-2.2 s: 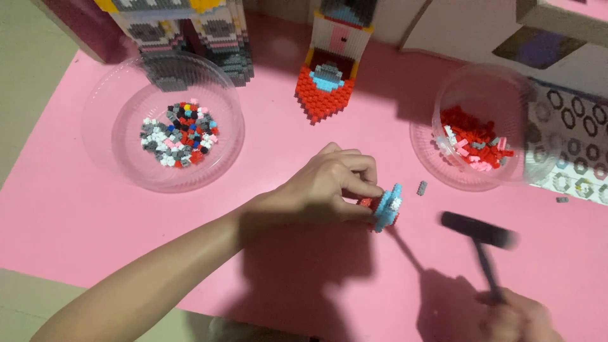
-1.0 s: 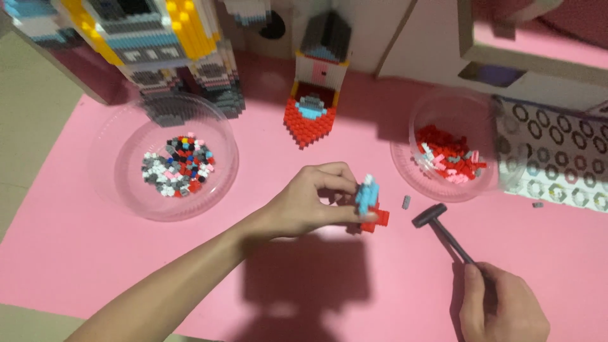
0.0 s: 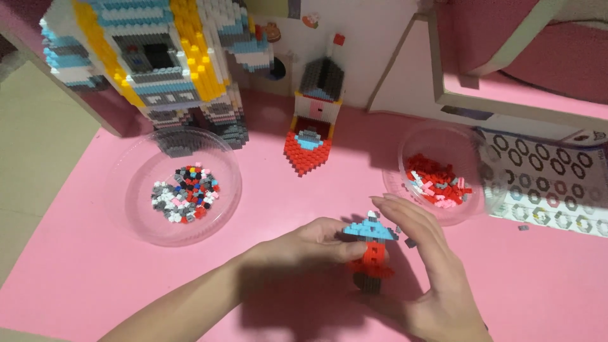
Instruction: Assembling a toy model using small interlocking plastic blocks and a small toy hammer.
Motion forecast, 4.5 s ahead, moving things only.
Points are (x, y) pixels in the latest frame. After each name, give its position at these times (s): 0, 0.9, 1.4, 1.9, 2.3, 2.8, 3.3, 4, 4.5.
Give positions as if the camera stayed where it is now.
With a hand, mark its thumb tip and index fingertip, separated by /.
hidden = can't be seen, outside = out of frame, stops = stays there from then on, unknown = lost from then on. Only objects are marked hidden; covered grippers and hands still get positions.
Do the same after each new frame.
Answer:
red and light-blue block model: (372, 252) (372, 235) (369, 227) (377, 232) (373, 231) (376, 230) (373, 229) (363, 220) (360, 216)
left hand: (363, 250)/(385, 256) (365, 229)/(385, 245) (358, 219)/(378, 244) (361, 230)/(375, 245) (361, 232)/(361, 248) (359, 233)/(369, 250) (360, 229)/(375, 230) (358, 224)/(376, 218) (354, 218)/(375, 219)
right hand: (357, 298)/(379, 205) (360, 267)/(384, 188) (356, 258)/(380, 183) (361, 267)/(412, 171) (361, 259)/(409, 177) (358, 261)/(418, 171) (357, 256)/(404, 183) (361, 247)/(394, 178) (358, 245)/(391, 192)

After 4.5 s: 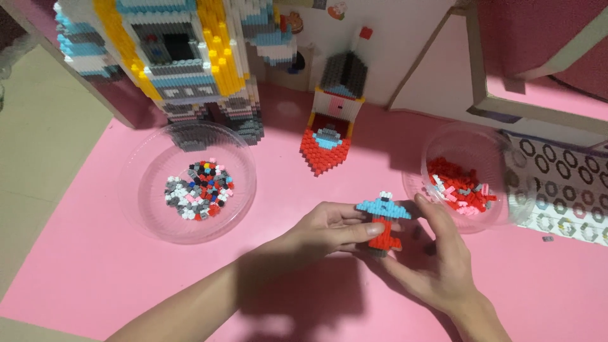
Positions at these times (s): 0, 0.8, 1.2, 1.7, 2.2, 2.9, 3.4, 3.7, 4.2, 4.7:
red and light-blue block model: (383, 225) (384, 232) (386, 235) (388, 234) (392, 236) (383, 238) (383, 238) (392, 236) stops
left hand: (378, 229)/(398, 229) (377, 234)/(390, 240) (377, 235)/(393, 239) (380, 237)/(394, 238) (367, 229)/(371, 207) (352, 228)/(370, 215) (350, 227)/(367, 214) (363, 233)/(371, 202) (381, 267)/(383, 204) (372, 268)/(379, 209)
right hand: (377, 254)/(418, 202) (402, 232)/(409, 214) (404, 231)/(410, 216) (403, 232)/(411, 215) (410, 228)/(419, 217) (398, 233)/(405, 220) (400, 232)/(406, 219) (410, 225)/(417, 215) stops

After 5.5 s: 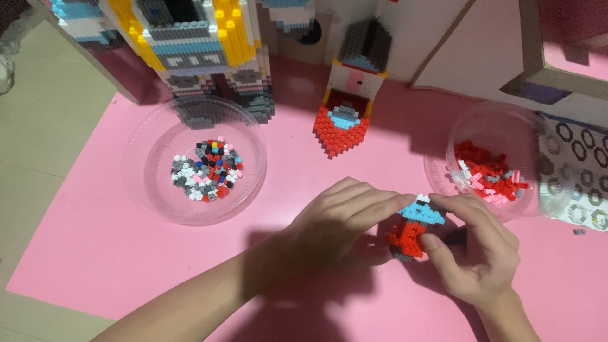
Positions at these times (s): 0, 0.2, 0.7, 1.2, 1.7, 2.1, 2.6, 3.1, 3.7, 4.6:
red and light-blue block model: (412, 228) (412, 230) (411, 228) (412, 212) (398, 191) (396, 190) (402, 189) (483, 166) outside (603, 193)
left hand: (384, 257)/(408, 198) (391, 260)/(407, 204) (388, 255)/(405, 205) (401, 253)/(403, 179) (382, 221)/(389, 166) (381, 217)/(390, 166) (380, 213)/(399, 174) (399, 224)/(383, 168) (398, 233)/(408, 190) (395, 237)/(410, 198)
right hand: (423, 232)/(439, 197) (420, 235)/(435, 198) (422, 238)/(435, 196) (418, 275)/(440, 184) (403, 235)/(425, 176) (395, 232)/(429, 176) (397, 220)/(439, 176) (469, 202)/(496, 172) (573, 230)/(557, 202) (596, 235)/outside

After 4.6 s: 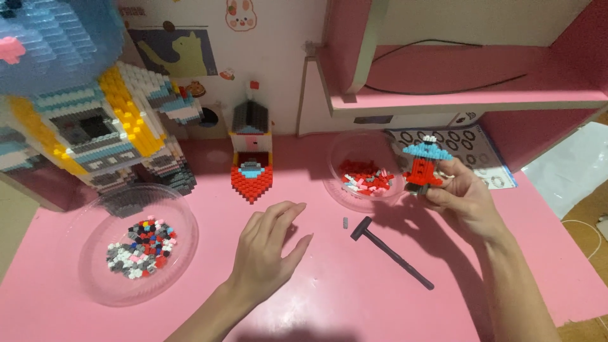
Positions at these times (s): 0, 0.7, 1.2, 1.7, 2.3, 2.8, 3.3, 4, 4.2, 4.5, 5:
red and light-blue block model: (424, 166) (333, 247) (311, 232) (291, 209) (291, 206) stops
small gray block: hidden hidden hidden hidden hidden hidden hidden hidden (336, 259) (332, 256) (329, 248)
left hand: (307, 240)/(301, 206) (318, 260)/(325, 232) (307, 242)/(313, 229) (293, 218)/(290, 196) (294, 217)/(288, 198) (291, 227)/(281, 199) (294, 229)/(252, 183) (326, 263)/(327, 251) (326, 268)/(326, 261) (329, 261)/(325, 257) (325, 258)/(322, 251)
right hand: (431, 193)/(430, 167) (351, 267)/(355, 232) (346, 249)/(339, 222) (392, 173)/(388, 164) (383, 167)/(385, 165) (375, 171)/(377, 165) unknown

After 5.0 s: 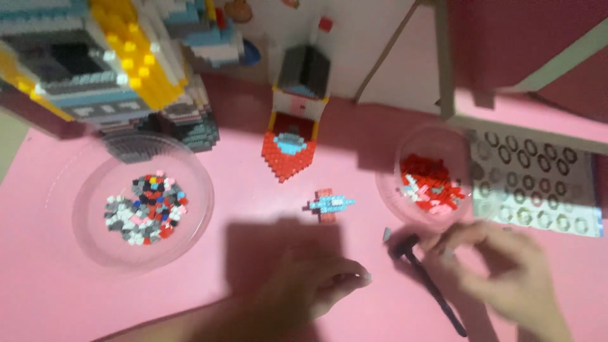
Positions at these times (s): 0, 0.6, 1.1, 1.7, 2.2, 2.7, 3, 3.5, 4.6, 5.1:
small gray block: (387, 234) (387, 234) (387, 234) (387, 234) (387, 234) (387, 234) (387, 234) (387, 234) (388, 234) (363, 301)
small gray block: (446, 256) (361, 300) (355, 304) (355, 304) (355, 304) (354, 298) (353, 299) (348, 295) (351, 299) (349, 293)
small gray block: (367, 276) (356, 283) (347, 288) (348, 287) (347, 291) (345, 290) (344, 291) hidden (343, 299) (342, 299)
left hand: (359, 288)/(358, 277) (339, 299)/(333, 288) (331, 297)/(337, 296) (331, 291)/(342, 291) (330, 298)/(318, 300) (330, 295)/(315, 298) (332, 296)/(317, 298) (333, 296)/(317, 300) (339, 310)/(342, 299) (337, 314)/(335, 303)
right hand: (447, 266)/(447, 255) (356, 312)/(370, 307) (348, 326)/(365, 296) (347, 324)/(359, 291) (358, 321)/(358, 290) (356, 312)/(359, 285) (356, 314)/(360, 287) (354, 312)/(359, 290) (386, 253)/(395, 231) (358, 313)/(364, 288)

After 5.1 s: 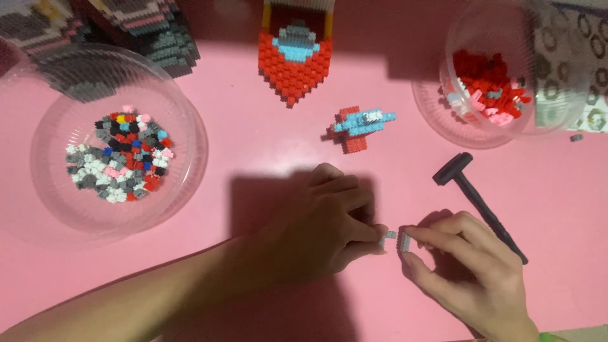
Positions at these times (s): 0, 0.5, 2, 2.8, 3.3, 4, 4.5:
small gray block: (405, 242) (398, 243) (394, 246) (416, 233) stops
left hand: (378, 261)/(374, 248) (378, 256)/(374, 242) (381, 262)/(388, 239) (367, 260)/(376, 239) (368, 255)/(382, 233) stops
right hand: (402, 256)/(408, 226) (398, 250)/(406, 224) (396, 261)/(404, 232) (542, 111)/(543, 90) (500, 108)/(508, 90) (523, 97)/(530, 82) (526, 120)/(538, 114)

